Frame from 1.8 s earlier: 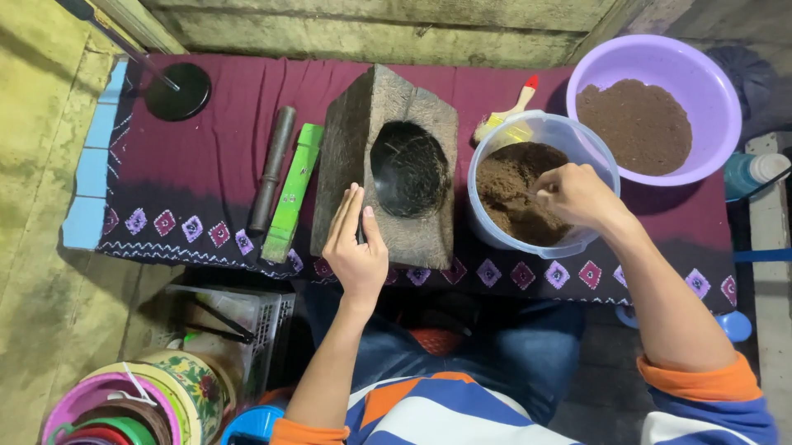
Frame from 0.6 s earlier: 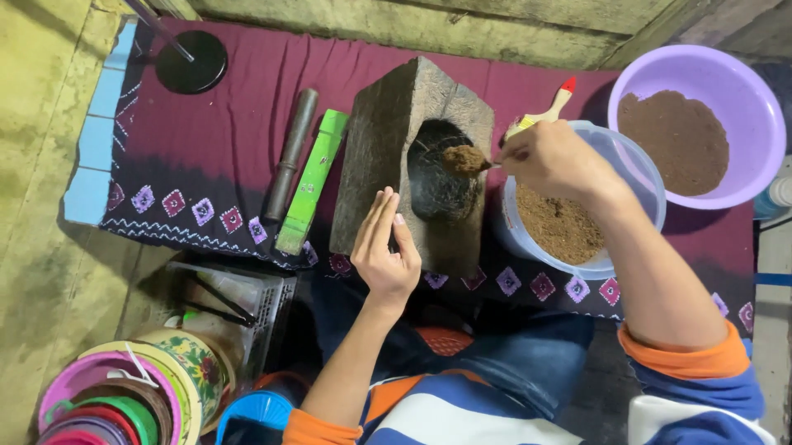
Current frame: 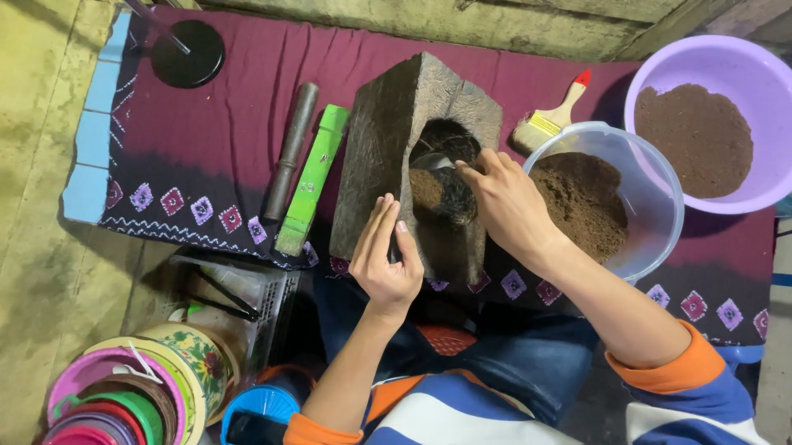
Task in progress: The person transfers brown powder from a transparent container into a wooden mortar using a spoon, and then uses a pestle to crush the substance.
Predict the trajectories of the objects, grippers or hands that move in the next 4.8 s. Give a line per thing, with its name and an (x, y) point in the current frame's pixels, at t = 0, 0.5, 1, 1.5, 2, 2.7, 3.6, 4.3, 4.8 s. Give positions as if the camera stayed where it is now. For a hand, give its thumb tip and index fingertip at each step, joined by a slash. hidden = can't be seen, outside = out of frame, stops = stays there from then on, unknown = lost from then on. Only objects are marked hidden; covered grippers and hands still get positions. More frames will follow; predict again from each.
metal spoon: (450, 164) (601, 190) (578, 227) (574, 229) (577, 226) (571, 231) (572, 239) (575, 243) (581, 241)
left hand: (399, 220)/(398, 201) (406, 225)/(401, 217) (418, 241)/(397, 227) (412, 244)/(396, 228) (412, 244)/(398, 231) (412, 247)/(397, 232) (412, 261)/(396, 249) stops
right hand: (486, 186)/(461, 169) (627, 216)/(618, 194) (607, 231)/(582, 229) (604, 235)/(583, 235) (600, 229)/(580, 231) (600, 238)/(577, 238) (588, 249)/(581, 244) (593, 244)/(575, 251) (601, 243)/(579, 241)

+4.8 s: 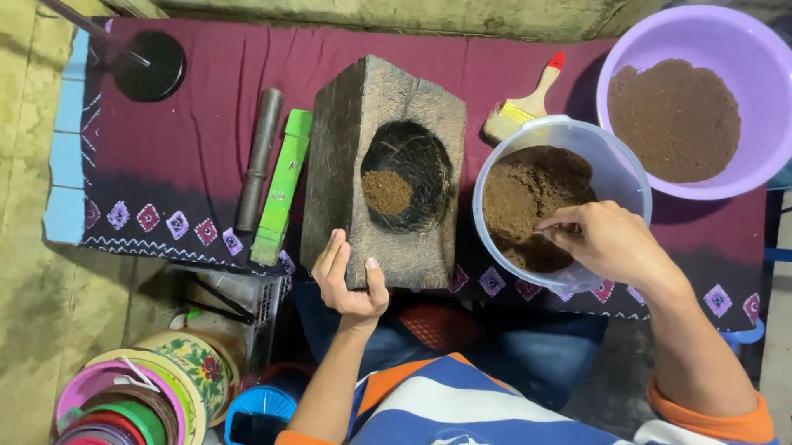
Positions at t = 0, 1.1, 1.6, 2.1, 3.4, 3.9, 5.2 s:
metal spoon: (540, 231) (420, 162) (450, 150) (537, 194) (554, 210) (552, 178) (561, 176)
left hand: (368, 260)/(346, 247) (381, 239)/(343, 198) (369, 208)/(345, 169) stops
right hand: (557, 233)/(538, 231) (451, 179)/(447, 175) (513, 191)/(484, 159) (566, 209)/(563, 218) (579, 216)/(562, 213) (586, 188)/(567, 184) (588, 198)/(578, 183)

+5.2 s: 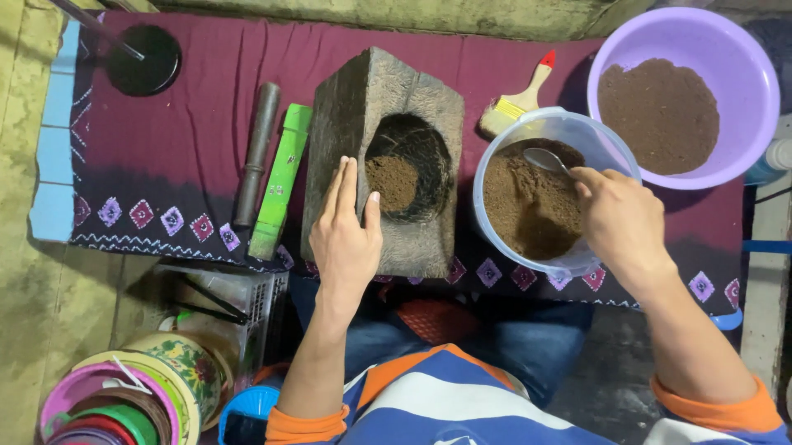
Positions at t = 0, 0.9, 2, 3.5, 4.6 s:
metal spoon: (558, 167) (533, 208) (480, 174) (548, 190) (567, 200)
right hand: (585, 187)/(574, 174) (547, 207)/(536, 209) (513, 164)/(497, 169) (569, 200)/(565, 211) (596, 203)/(577, 207)

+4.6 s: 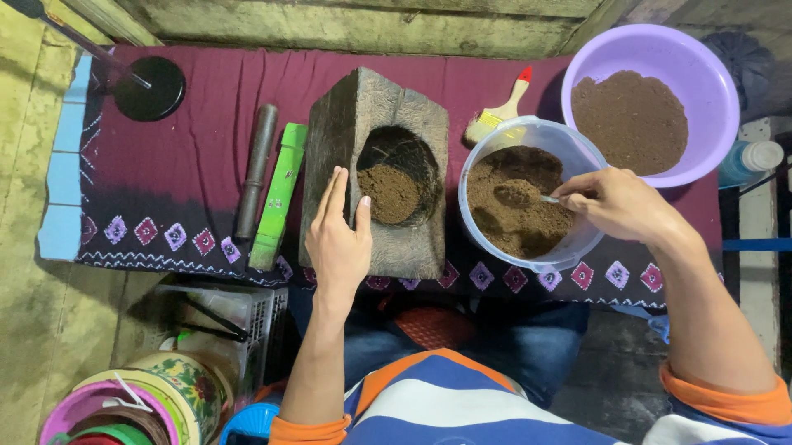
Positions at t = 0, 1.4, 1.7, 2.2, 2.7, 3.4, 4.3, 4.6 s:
metal spoon: (544, 199) (489, 156) (530, 182) (537, 218) (523, 212) (536, 161) (504, 139) (537, 151)
right hand: (571, 200)/(555, 206) (525, 180)/(510, 159) (554, 195)/(547, 190) (546, 220)/(555, 225) (540, 206)/(529, 208) (573, 156)/(553, 164) (544, 176)/(525, 153) (568, 180)/(554, 167)

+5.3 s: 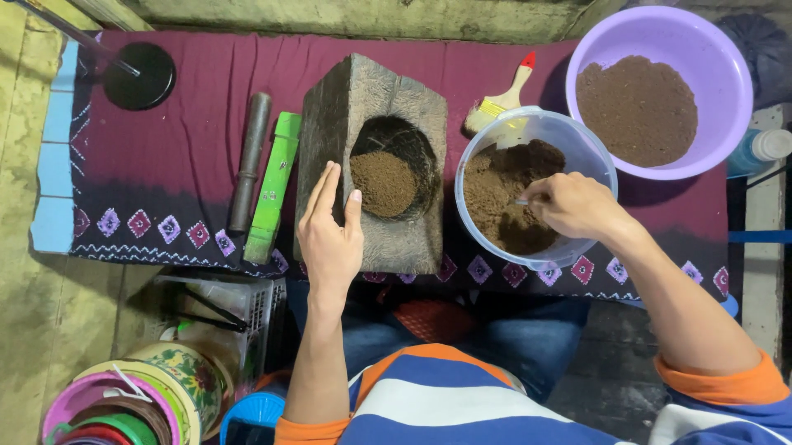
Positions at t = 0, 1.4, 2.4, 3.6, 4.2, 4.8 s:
metal spoon: (520, 203) (433, 147) (535, 167) (532, 204) (500, 160) (408, 153)
right hand: (539, 204)/(530, 208) (461, 153)/(453, 153) (564, 194)/(560, 192) (552, 209)/(542, 206) (526, 162)/(521, 165) (449, 182)/(431, 161)

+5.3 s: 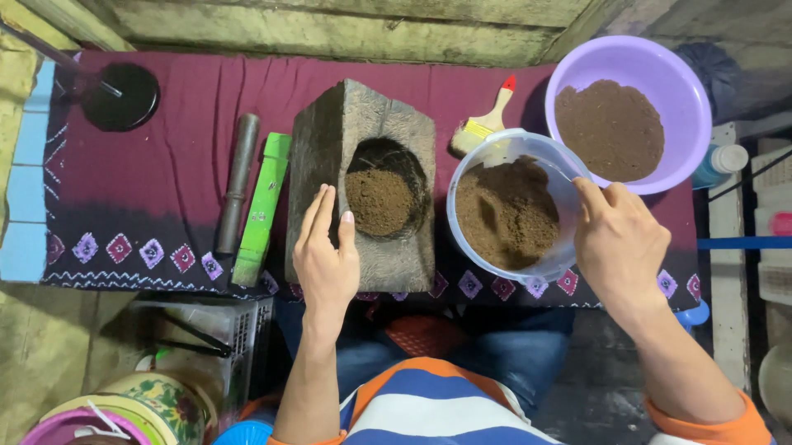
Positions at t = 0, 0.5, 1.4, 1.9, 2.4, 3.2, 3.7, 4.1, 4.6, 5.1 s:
metal spoon: (564, 174) (527, 208) (532, 215) (500, 193) (399, 181) (500, 214) (511, 232) (517, 221) (538, 187) (410, 172)
right hand: (592, 207)/(581, 182) (545, 213)/(541, 218) (565, 216)/(543, 216) (546, 197)/(520, 198) (433, 207)/(415, 187) (521, 220)/(517, 222) (527, 232)/(515, 230) (542, 224)/(529, 223) (578, 192)/(562, 194) (440, 186)/(435, 186)

